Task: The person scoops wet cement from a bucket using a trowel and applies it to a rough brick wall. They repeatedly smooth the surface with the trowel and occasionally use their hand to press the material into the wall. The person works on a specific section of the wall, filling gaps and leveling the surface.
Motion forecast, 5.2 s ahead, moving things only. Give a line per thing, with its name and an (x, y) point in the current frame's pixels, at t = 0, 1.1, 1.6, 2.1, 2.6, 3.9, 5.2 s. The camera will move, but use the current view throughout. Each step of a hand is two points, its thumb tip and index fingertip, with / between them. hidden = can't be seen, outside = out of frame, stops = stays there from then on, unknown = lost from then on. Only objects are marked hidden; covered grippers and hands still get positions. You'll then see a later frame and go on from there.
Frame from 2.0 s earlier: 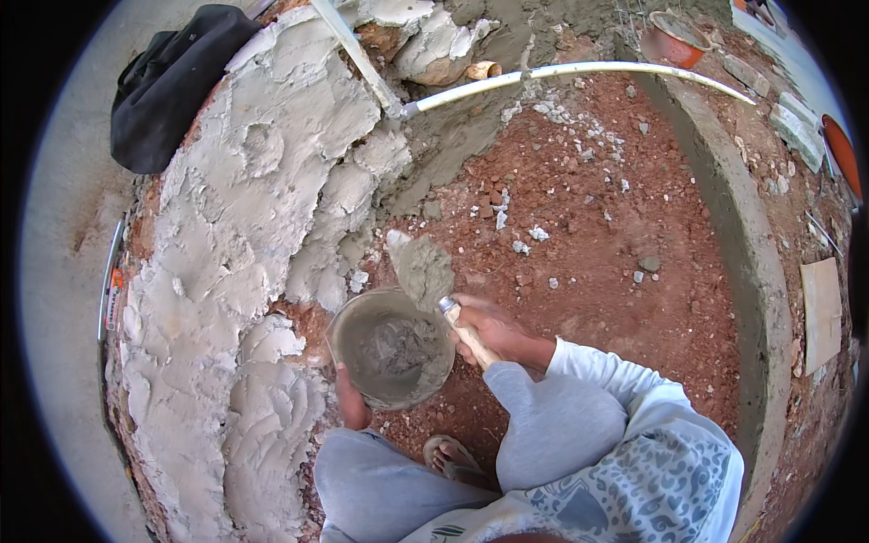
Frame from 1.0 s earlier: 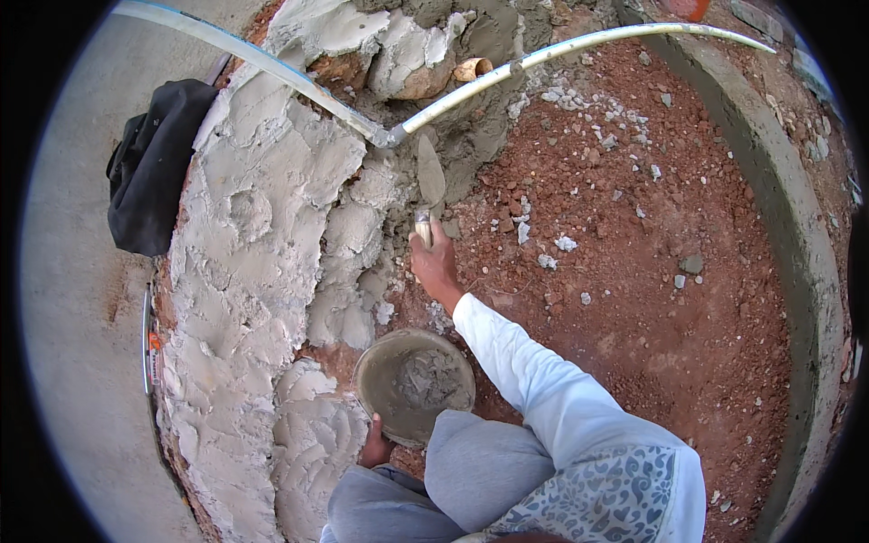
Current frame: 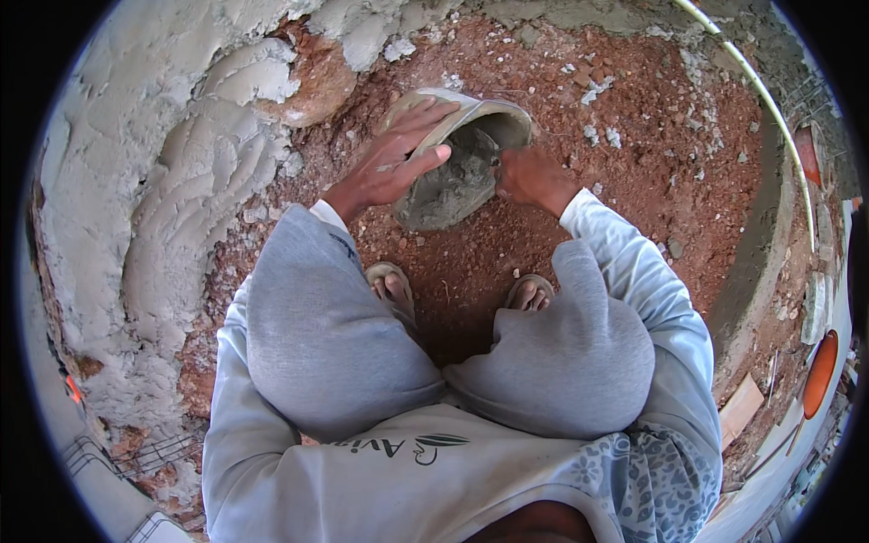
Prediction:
wooden-handled trowel: (481, 163) (608, 101) (467, 109) (490, 194) (461, 187) (486, 140) (433, 103)
gray cement-coated bucket: (456, 157) (357, 165) (381, 157) (438, 171) (403, 142) (437, 158) (409, 138)
left hand: (446, 151)/(455, 111) (302, 196)/(319, 192) (325, 181)/(333, 166) (415, 159)/(422, 113) (333, 141)/(358, 139) (392, 143)/(400, 112) (349, 111)/(364, 115)
right hand: (500, 171)/(512, 169) (540, 87)/(568, 95) (459, 162)/(480, 135) (518, 214)/(528, 206) (501, 214)/(483, 222) (508, 177)/(509, 166) (460, 137)/(462, 130)

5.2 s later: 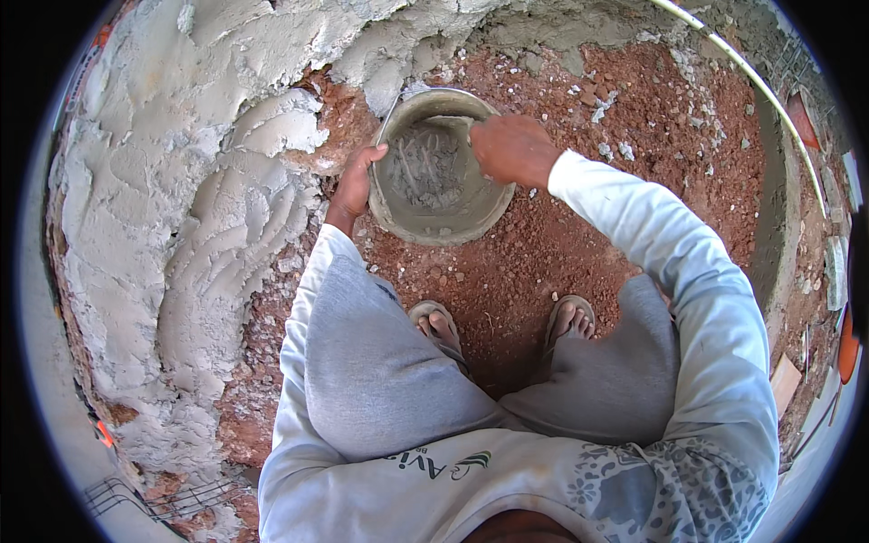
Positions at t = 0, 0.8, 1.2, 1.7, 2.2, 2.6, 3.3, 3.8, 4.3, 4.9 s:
wooden-handled trowel: (460, 132) (465, 128) (459, 147) (475, 145) (488, 163) (488, 198) (511, 151) (635, 82) (756, 160) (500, 125)
gray cement-coated bucket: (440, 167) (452, 174) (447, 176) (462, 173) (463, 180) (466, 191) (416, 177) (393, 217) (364, 245) (381, 238)
left hand: (379, 146)/(392, 148) (407, 151)/(410, 137) (403, 158)/(408, 144) (414, 157)/(416, 136) (443, 166)/(443, 135) (448, 184)/(454, 150) (373, 206)/(364, 192) (343, 248)/(346, 232) (316, 271)/(321, 247) (321, 260)/(320, 229)
right hand: (490, 162)/(491, 155) (507, 174)/(506, 168) (497, 183)/(502, 184) (507, 179)/(508, 172) (524, 186)/(528, 184) (505, 212)/(511, 205) (541, 193)/(521, 187) (615, 126)/(611, 107) (712, 90)/(725, 101) (512, 173)/(517, 146)

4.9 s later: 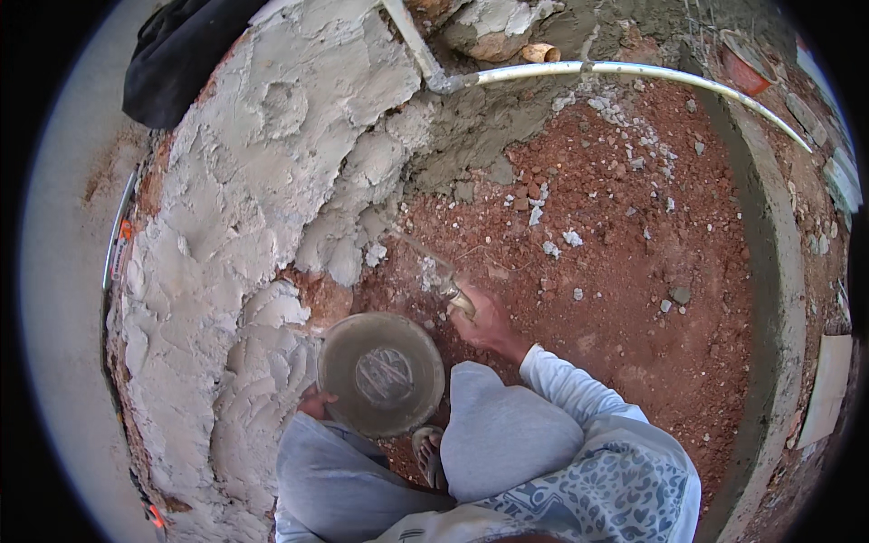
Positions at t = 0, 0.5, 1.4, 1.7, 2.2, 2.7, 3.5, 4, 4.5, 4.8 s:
wooden-handled trowel: (434, 267) (468, 302) (434, 311) (428, 332) (440, 290) (436, 324) (412, 326) (594, 118) (419, 278) (417, 265)
gray cement-coated bucket: (380, 373) (417, 307) (420, 319) (415, 314) (419, 320) (423, 319) (410, 311) (390, 322) (390, 322) (414, 337)
left hand: (332, 395)/(330, 370) (381, 341)/(366, 314) (371, 340)/(373, 328) (365, 335)/(368, 324) (375, 336)/(374, 322) (384, 340)/(384, 325) (359, 336)/(367, 329) (341, 349)/(355, 342) (360, 360)/(353, 340) (364, 361)/(371, 326)
right hand: (454, 306)/(456, 280) (507, 328)/(513, 311) (448, 334)/(452, 328) (459, 340)/(461, 337) (466, 328)/(472, 328) (468, 335)/(471, 332) (447, 344)/(433, 343) (520, 124)/(550, 115) (430, 311)/(433, 286) (426, 330)/(435, 310)

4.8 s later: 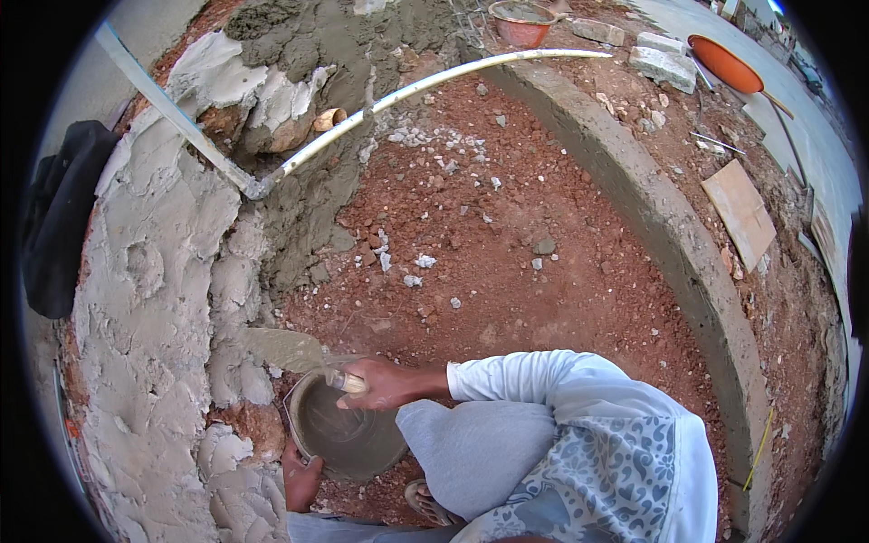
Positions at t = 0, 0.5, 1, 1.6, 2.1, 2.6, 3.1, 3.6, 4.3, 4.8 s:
wooden-handled trowel: (307, 358) (343, 320) (653, 69) (745, 89) (671, 419) (811, 243) (769, 241) (688, 110) (611, 12) (559, 26)
gray cement-coated bucket: (348, 421) (396, 414) (554, 197) (716, 139) (689, 134) stops
left hand: (320, 461)/(307, 430) (341, 418)/(336, 371) (289, 379)/(279, 358) (309, 423)/(309, 409) outside unknown
right hand: (344, 406)/(344, 387) (376, 371)/(383, 346) (613, 116)/(624, 131) (710, 117)/(721, 126) (671, 468)/(679, 456) (808, 307)/(800, 314) (779, 303)/(772, 317) (715, 152)/(714, 168) (623, 32)/(620, 42) (602, 48)/(586, 56)

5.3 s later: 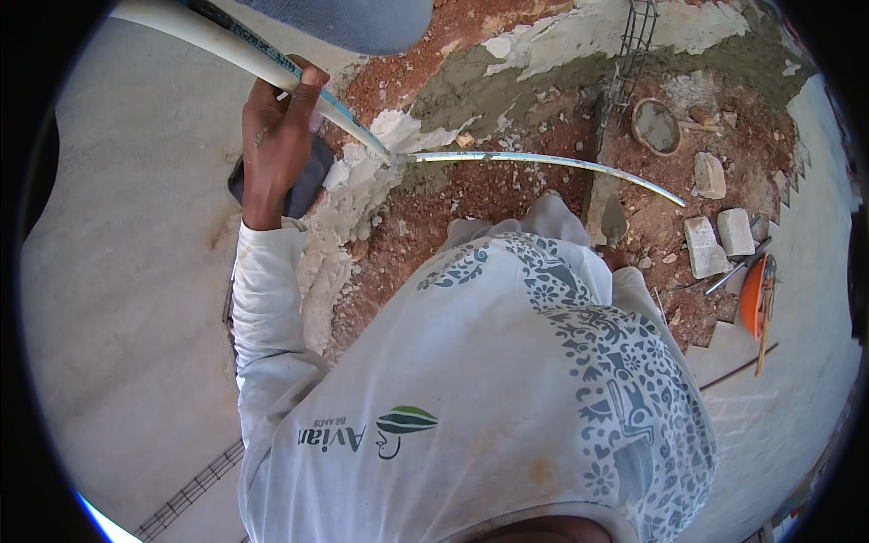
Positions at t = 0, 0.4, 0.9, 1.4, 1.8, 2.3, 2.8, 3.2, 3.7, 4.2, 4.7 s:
wooden-handled trowel: (614, 227) (614, 209) (612, 224) (613, 237) (637, 232) (666, 142) (698, 118) (722, 184) (644, 307) (542, 327) (511, 287)
orange-red mortar bucket: (656, 128) (656, 128) (656, 128) (656, 128) (656, 128) (656, 128) (657, 123) (669, 172) (546, 310) (507, 307) (483, 287)
left hand: (320, 70)/(313, 70) (314, 24)/(312, 25) (310, 21)/(310, 16) (344, 89)/(310, 55) (350, 173)/(342, 161) (357, 267)/(354, 269) (370, 329)/(370, 333) (364, 288)/(364, 290) (299, 315)/(298, 308) (284, 284)/(278, 271) (285, 257)/(274, 244)
right hand: (598, 254)/(591, 248) (600, 236)/(593, 231) (593, 258)/(593, 245) (590, 259)/(591, 258) (598, 244)/(596, 248) (643, 145)/(641, 148) (674, 120)/(671, 126) (688, 178)/(685, 179) (604, 295)/(603, 294) (523, 314)/(522, 315) (494, 280)/(494, 281)

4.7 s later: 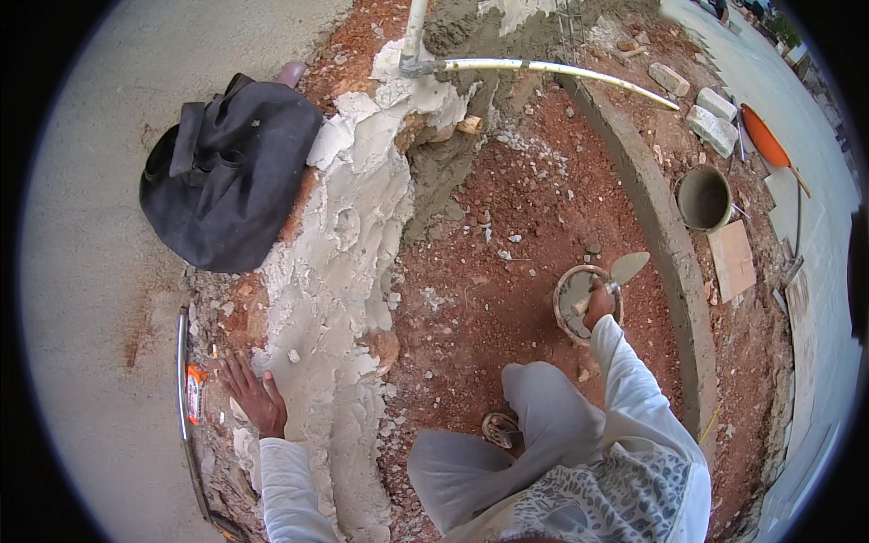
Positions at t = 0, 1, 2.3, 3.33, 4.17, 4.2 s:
wooden-handled trowel: (622, 273) (627, 300) (599, 307) (591, 310) (462, 157) (428, 168)
right hand: (598, 279)/(595, 285) (635, 316)/(638, 315) (607, 328)/(610, 326) (593, 329)/(592, 326) (432, 201)/(451, 188) (413, 208)/(429, 191)

